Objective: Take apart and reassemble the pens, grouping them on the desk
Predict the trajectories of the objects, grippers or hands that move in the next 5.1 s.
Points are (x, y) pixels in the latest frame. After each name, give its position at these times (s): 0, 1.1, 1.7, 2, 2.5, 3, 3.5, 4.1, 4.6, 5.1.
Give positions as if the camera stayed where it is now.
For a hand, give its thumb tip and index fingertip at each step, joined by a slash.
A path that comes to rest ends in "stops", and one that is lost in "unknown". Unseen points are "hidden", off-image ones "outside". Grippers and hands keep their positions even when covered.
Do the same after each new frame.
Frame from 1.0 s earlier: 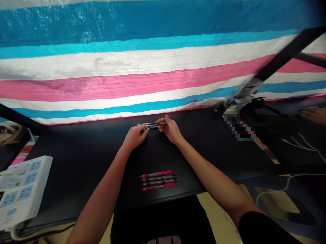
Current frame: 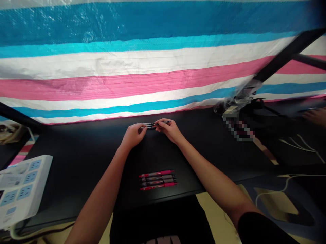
left hand: (146, 128)/(147, 128) (143, 125)/(145, 124) (142, 124)/(142, 119) (143, 124)/(143, 122) (146, 127)/(148, 126) (148, 130)/(151, 128) (146, 128)/(148, 126) stops
right hand: (157, 123)/(155, 124) (155, 126)/(154, 124) (155, 127)/(156, 123) (157, 125)/(156, 123) (156, 127)/(154, 123) (152, 130)/(151, 126) (156, 126)/(154, 125) (156, 124)/(157, 130) (156, 125)/(157, 128) (155, 126)/(156, 126)

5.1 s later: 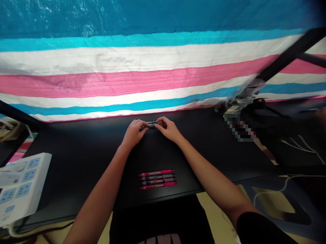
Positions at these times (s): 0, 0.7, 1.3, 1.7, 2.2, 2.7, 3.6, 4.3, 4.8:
black and grey pen: (151, 125) (152, 125) (145, 121) (145, 123) (144, 123) (143, 123) (144, 121) stops
left hand: (147, 128)/(148, 127) (147, 129)/(149, 127) (128, 114)/(137, 117) (131, 116)/(136, 122) (128, 116)/(135, 124) (128, 116)/(135, 124) (130, 117)/(137, 117) (132, 116)/(139, 110) (133, 117)/(137, 110)

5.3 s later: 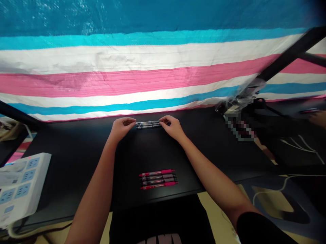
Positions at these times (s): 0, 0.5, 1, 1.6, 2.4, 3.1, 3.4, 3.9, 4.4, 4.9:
red pen: (157, 173) (157, 173) (157, 173) (157, 173) (151, 139) (145, 134) (147, 136) (148, 137) (147, 137) (147, 133)
left hand: (137, 124)/(136, 122) (138, 129)/(137, 127) (140, 131)/(138, 129) (164, 156)/(158, 152) (155, 141)/(153, 142) (148, 136)/(148, 137) (150, 137)/(151, 136) (150, 138)/(151, 137) (149, 138)/(150, 134) (148, 135)/(148, 135)
right hand: (160, 122)/(159, 122) (159, 128)/(159, 128) (159, 128)/(161, 129) (160, 122)/(163, 126) (161, 118)/(160, 127) (151, 131)/(153, 132) (153, 132)/(155, 134) (154, 134)/(156, 136) (154, 135)/(156, 135) (165, 125)/(166, 125)

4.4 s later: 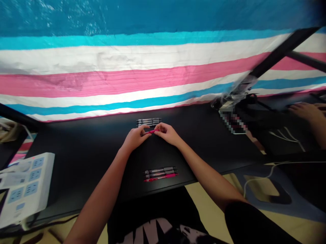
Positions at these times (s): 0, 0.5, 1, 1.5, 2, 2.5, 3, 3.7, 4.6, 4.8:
right hand: (154, 131)/(156, 131) (164, 121)/(165, 121) (159, 127)/(160, 127) (161, 122)/(161, 122) (160, 125)/(160, 124) (159, 125)/(159, 125) (159, 125)/(162, 125) (159, 126)/(160, 125) (159, 127)/(159, 126) (157, 129)/(157, 128)

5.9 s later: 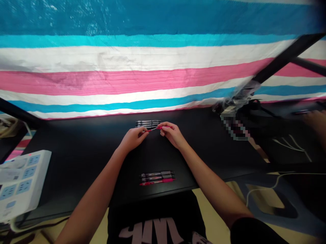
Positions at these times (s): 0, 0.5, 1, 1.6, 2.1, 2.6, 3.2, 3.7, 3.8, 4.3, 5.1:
left hand: (148, 133)/(147, 134) (148, 134)/(148, 135) (148, 134)/(146, 132) (146, 132)/(147, 131) (145, 131)/(145, 127) (144, 130)/(145, 127) (144, 129)/(146, 126) (147, 132)/(150, 131) stops
right hand: (161, 127)/(158, 126) (158, 129)/(154, 130) (157, 129)/(153, 130) (155, 132)/(155, 130) (155, 133)/(159, 130) (157, 128)/(158, 129) (158, 127)/(159, 128) (156, 131)/(158, 128) (155, 131)/(157, 129) (158, 130)/(159, 127) (159, 130)/(160, 130)

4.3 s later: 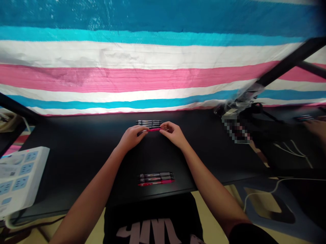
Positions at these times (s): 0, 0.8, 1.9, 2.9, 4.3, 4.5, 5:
red pen: (150, 130) (150, 130) (151, 131) (145, 128) stops
left hand: (147, 132)/(149, 130) (147, 133)/(149, 131) (147, 134)/(149, 133) (130, 116)/(142, 124) (131, 122)/(135, 127) stops
right hand: (159, 130)/(160, 128) (159, 130)/(160, 130) (159, 130)/(160, 132) (154, 134)/(157, 136) (153, 134)/(153, 134) stops

